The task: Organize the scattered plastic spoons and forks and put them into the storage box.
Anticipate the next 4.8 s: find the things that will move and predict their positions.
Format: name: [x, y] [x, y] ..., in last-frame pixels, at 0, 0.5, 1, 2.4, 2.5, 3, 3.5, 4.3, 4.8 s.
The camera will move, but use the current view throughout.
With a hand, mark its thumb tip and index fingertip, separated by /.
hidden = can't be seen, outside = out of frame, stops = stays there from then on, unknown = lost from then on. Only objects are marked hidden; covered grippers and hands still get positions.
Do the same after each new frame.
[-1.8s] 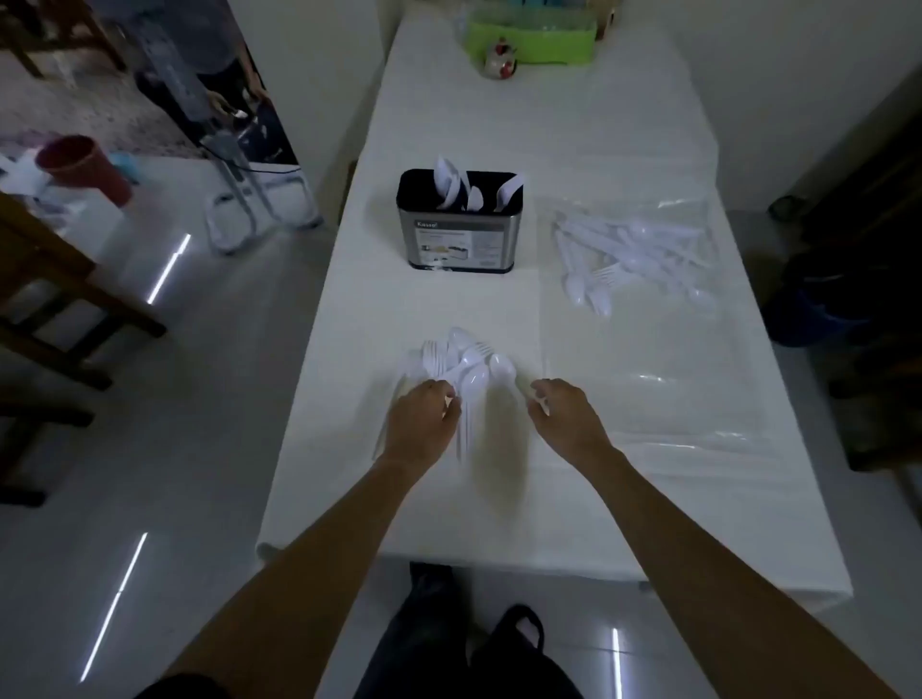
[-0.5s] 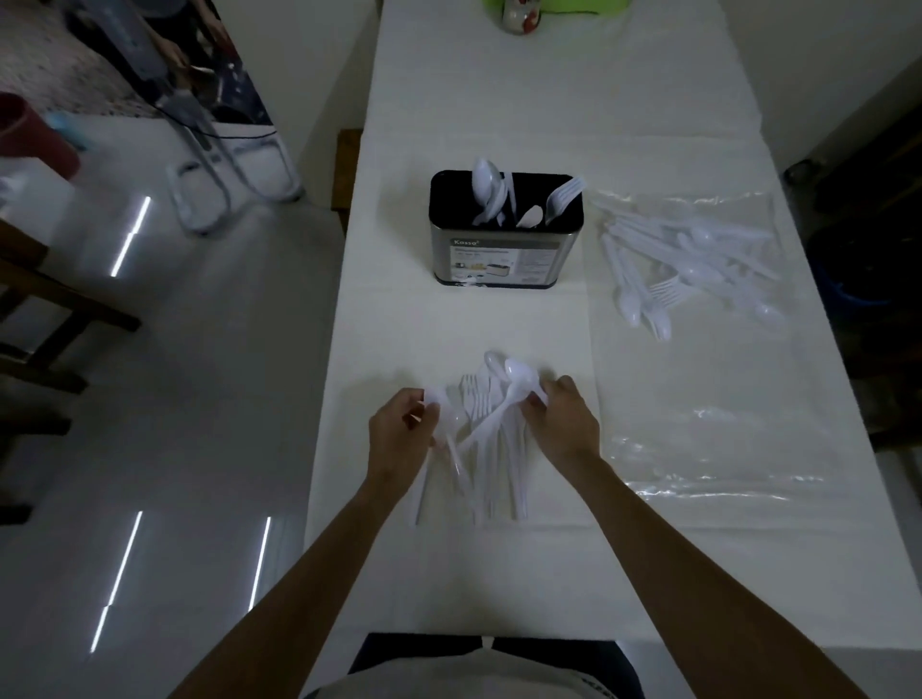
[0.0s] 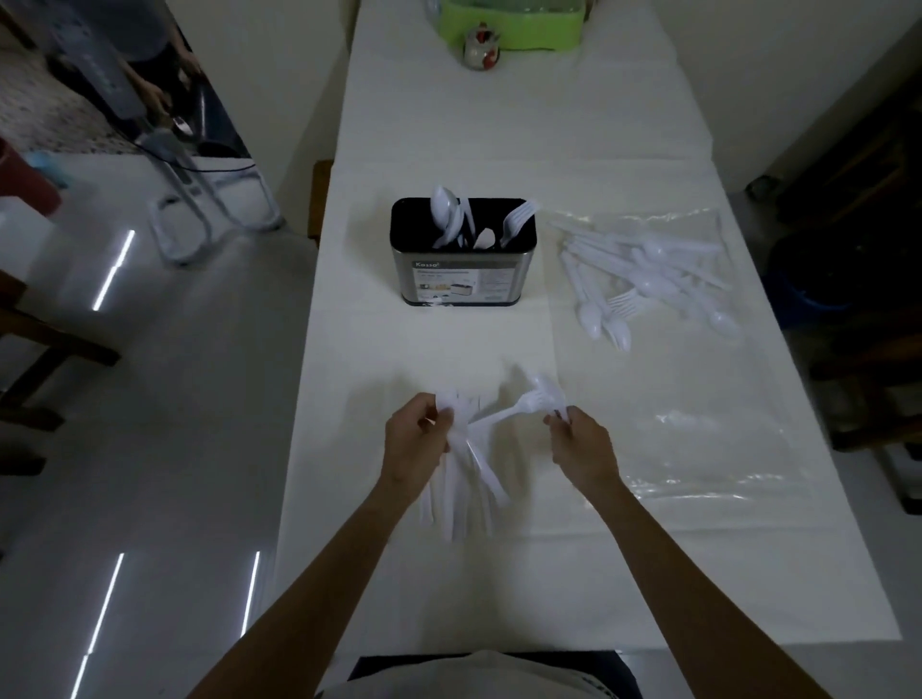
white plastic spoon: [558, 406] [543, 438] [559, 421] [522, 461] [520, 461] [532, 456] [487, 446] [482, 455] [479, 417]
white plastic spoon: [474, 451] [496, 453] [520, 416] hidden hidden hidden hidden hidden hidden
white plastic spoon: hidden hidden hidden [420, 462] [420, 462] [435, 457] [450, 452] [478, 450] [478, 414]
white plastic fork: [507, 412] [494, 401] [478, 388] stops
left hand: [445, 410]/[447, 424] [494, 402]/[489, 413] [520, 384]/[515, 396] [419, 435]/[396, 420] [432, 439]/[409, 415] [421, 412]/[412, 415] [438, 419]/[439, 422] [474, 413]/[476, 412] [474, 375]/[478, 368]
right hand: [556, 416]/[552, 430] [527, 423]/[510, 438] [548, 415]/[529, 426] [517, 475]/[524, 506] [517, 476]/[523, 506] [525, 467]/[524, 497] [487, 455]/[468, 477] [474, 458]/[474, 484] [475, 425]/[486, 449]

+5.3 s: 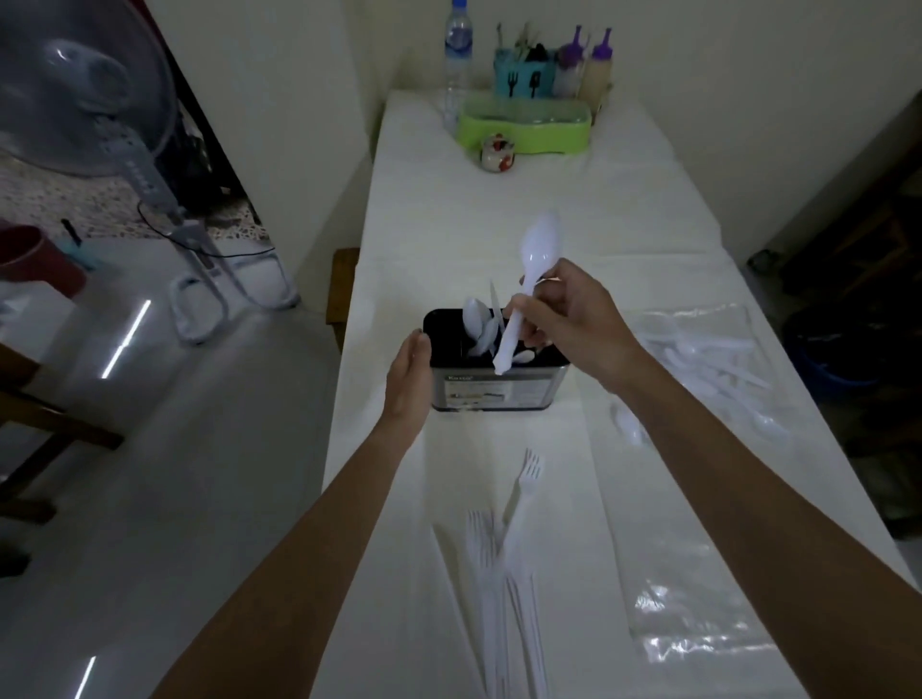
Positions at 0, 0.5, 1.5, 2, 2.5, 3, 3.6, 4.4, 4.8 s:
white plastic spoon: [524, 295] [490, 302] [482, 338] [479, 340] hidden hidden hidden hidden hidden
white plastic spoon: [524, 295] [490, 301] [482, 338] [479, 340] hidden hidden hidden hidden hidden
bunch of white plastic knives: [527, 623] [527, 623] [527, 623] [527, 623] [527, 623] [526, 608] [537, 591] [578, 618] [585, 649]
white plastic knife: [457, 605] [457, 605] [457, 605] [457, 605] [457, 605] [450, 588] [443, 587] [529, 572] [556, 616]
left hand: [424, 339]/[427, 329] [430, 346]/[432, 329] [430, 346]/[433, 331] [430, 345]/[436, 330] [406, 487]/[414, 492] [444, 571]/[435, 588] [440, 586]/[437, 572] [534, 586]/[527, 583] [542, 581]/[531, 574]
right hand: [513, 300]/[521, 296] [481, 312]/[494, 311] [477, 347]/[474, 326] [478, 338]/[473, 328] [546, 495]/[542, 485] [520, 609]/[544, 605] [540, 612]/[551, 606] [587, 641]/[569, 661] [575, 640]/[563, 663]

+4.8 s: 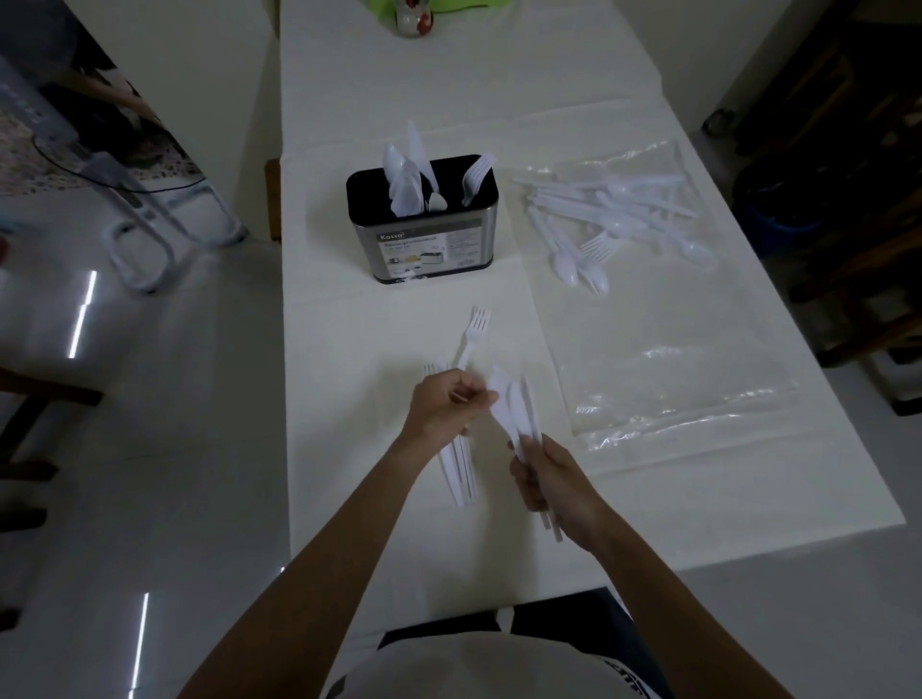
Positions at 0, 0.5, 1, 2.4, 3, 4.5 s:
bunch of white plastic knives: [533, 447] [543, 440] [544, 438] [505, 440] [517, 449] [514, 443]
white plastic knife: [519, 444] [536, 440] [537, 439] hidden hidden hidden
white plastic fork: [449, 461] [441, 434] hidden [418, 479] stops
left hand: [489, 398]/[480, 396] [463, 414]/[450, 429] [450, 427]/[444, 437] [466, 364]/[455, 323] [486, 376]/[504, 360] [454, 304]/[530, 342]
right hand: [520, 436]/[511, 453] [529, 435]/[529, 454] [529, 436]/[529, 451] [491, 437]/[486, 461] [494, 435]/[493, 460] [490, 425]/[496, 444]

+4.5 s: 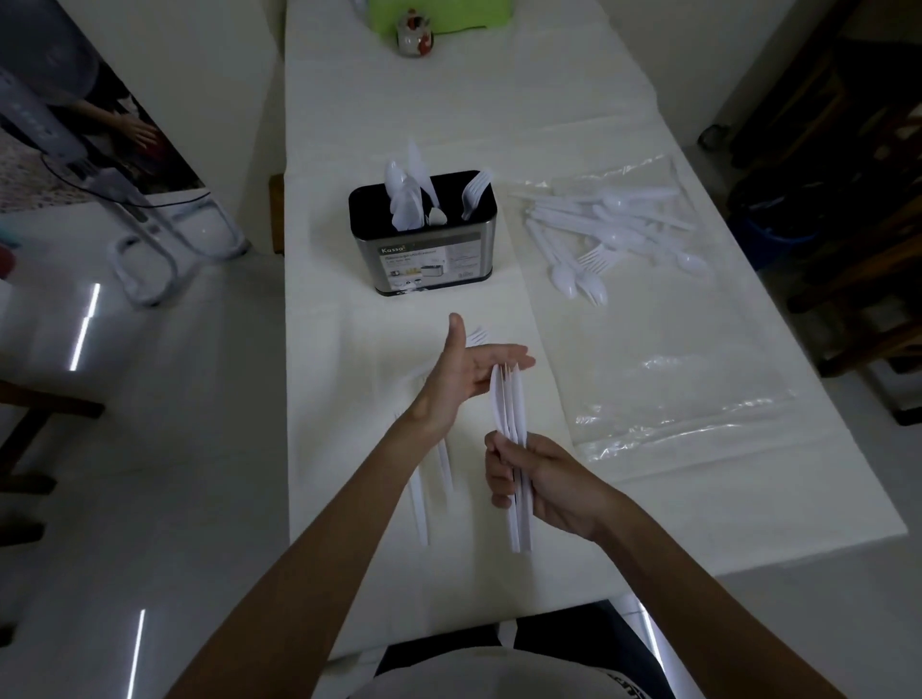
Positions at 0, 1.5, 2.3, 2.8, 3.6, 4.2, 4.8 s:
bunch of white plastic knives: [513, 454] [441, 183] [432, 183] stops
white plastic fork: [470, 340] [470, 340] [470, 340] [470, 340] [470, 340] [470, 340] [454, 381]
white plastic fork: [418, 493] [418, 493] [418, 493] [418, 493] [426, 469] [516, 440] [548, 437]
white plastic fork: [444, 458] [444, 458] [444, 458] [444, 458] [466, 411] [516, 441] [548, 439]
left hand: [453, 317]/[528, 353] [352, 217]/[362, 208] [352, 215]/[363, 208] [372, 367]/[383, 377] [397, 431]/[391, 428] [494, 381]/[492, 378] [469, 344]/[466, 340]
right hand: [489, 436]/[496, 455] [430, 187]/[442, 188] [443, 181]/[440, 171] [476, 342]/[472, 337] [458, 414]/[463, 417] [517, 412]/[501, 435] [549, 405]/[532, 416]

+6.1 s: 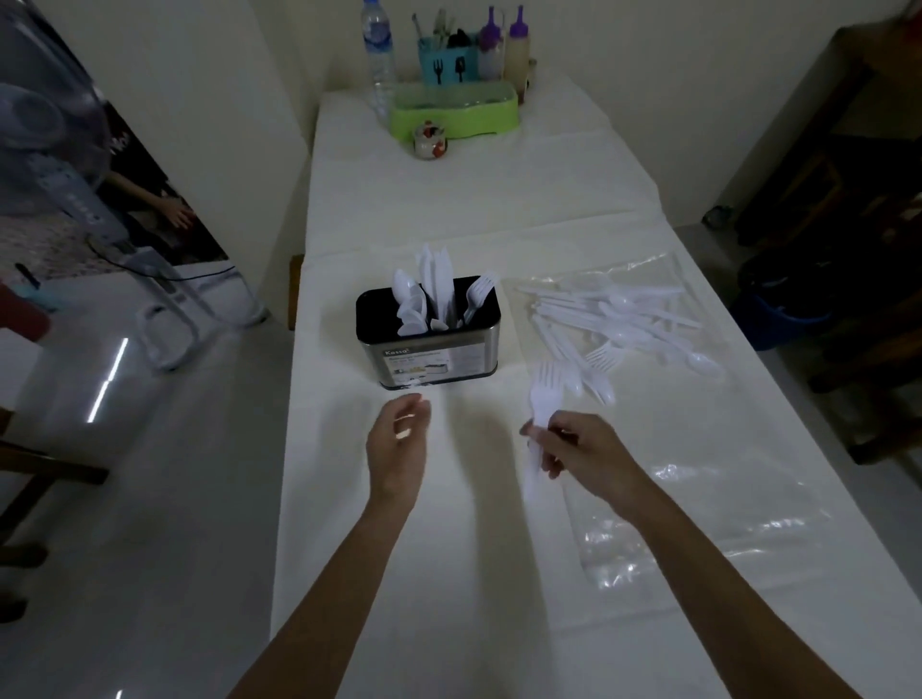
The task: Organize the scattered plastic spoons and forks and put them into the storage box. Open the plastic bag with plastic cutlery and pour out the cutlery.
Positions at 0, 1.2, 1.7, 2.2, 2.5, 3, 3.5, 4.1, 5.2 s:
white plastic fork: [542, 425] [475, 299] stops
white plastic fork: [542, 425] [479, 304] hidden hidden hidden hidden hidden hidden hidden
white plastic fork: [542, 425] [476, 299] hidden hidden hidden hidden hidden hidden hidden
clear plastic bag of cutlery: [655, 404] [655, 404] [655, 404] [655, 404] [655, 404] [656, 402] [624, 439] [619, 493] [609, 470]
left hand: [416, 403]/[415, 396] [357, 313]/[367, 307] [375, 372]/[380, 361] [542, 465]/[531, 464] [582, 494]/[559, 504] [597, 526]/[590, 538] [543, 554]/[563, 567] [452, 534]/[443, 544] [441, 516]/[439, 547]
right hand: [531, 421]/[533, 443] [482, 308]/[490, 306] [583, 375]/[586, 357] [757, 412]/[761, 397] [737, 351]/[748, 342] [708, 336]/[711, 343] [729, 452]/[735, 457] [741, 550]/[754, 589] [737, 375]/[733, 390]

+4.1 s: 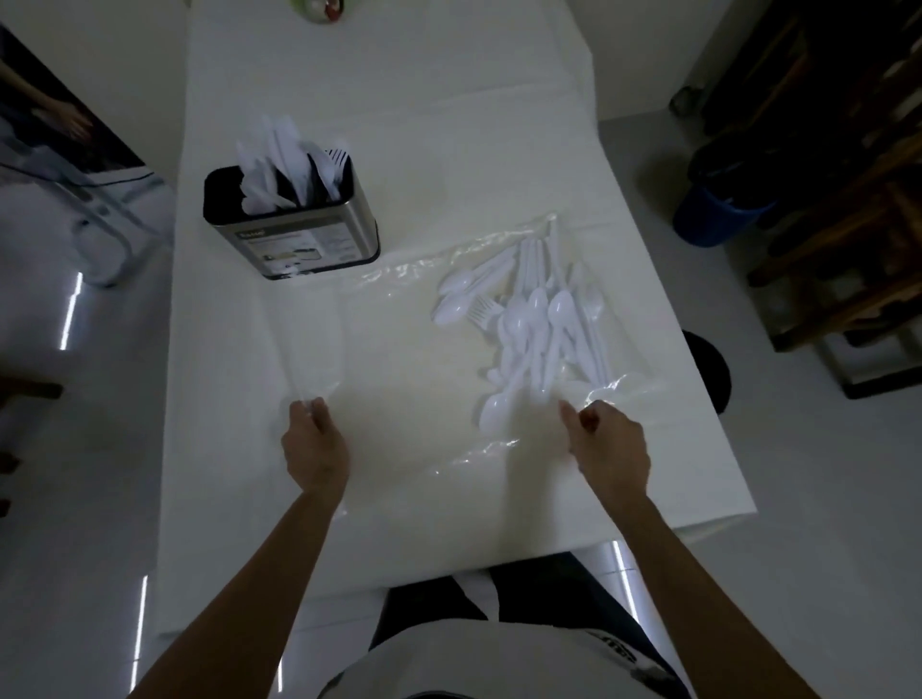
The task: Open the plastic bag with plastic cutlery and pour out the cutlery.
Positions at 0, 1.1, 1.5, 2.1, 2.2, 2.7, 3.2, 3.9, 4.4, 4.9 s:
clear plastic bag of cutlery: [468, 360] [465, 341] [458, 316] [458, 290] [451, 304] [482, 326] [481, 343] [461, 357] [449, 360] [452, 362]
left hand: [312, 401]/[313, 413] [307, 388]/[312, 416] [313, 381]/[322, 407] [300, 388]/[318, 404] [300, 390]/[318, 405] [311, 398]/[323, 414] [320, 396]/[333, 421] [321, 414]/[336, 414] [328, 409]/[339, 423] [329, 420]/[341, 427]
right hand: [567, 402]/[576, 434] [589, 245]/[590, 263] [562, 190]/[564, 217] [601, 72]/[588, 120] [588, 95]/[583, 138] [629, 147]/[615, 178] [608, 195]/[639, 170] [305, 364]/[336, 363] [339, 359]/[352, 371] [359, 339]/[375, 352]

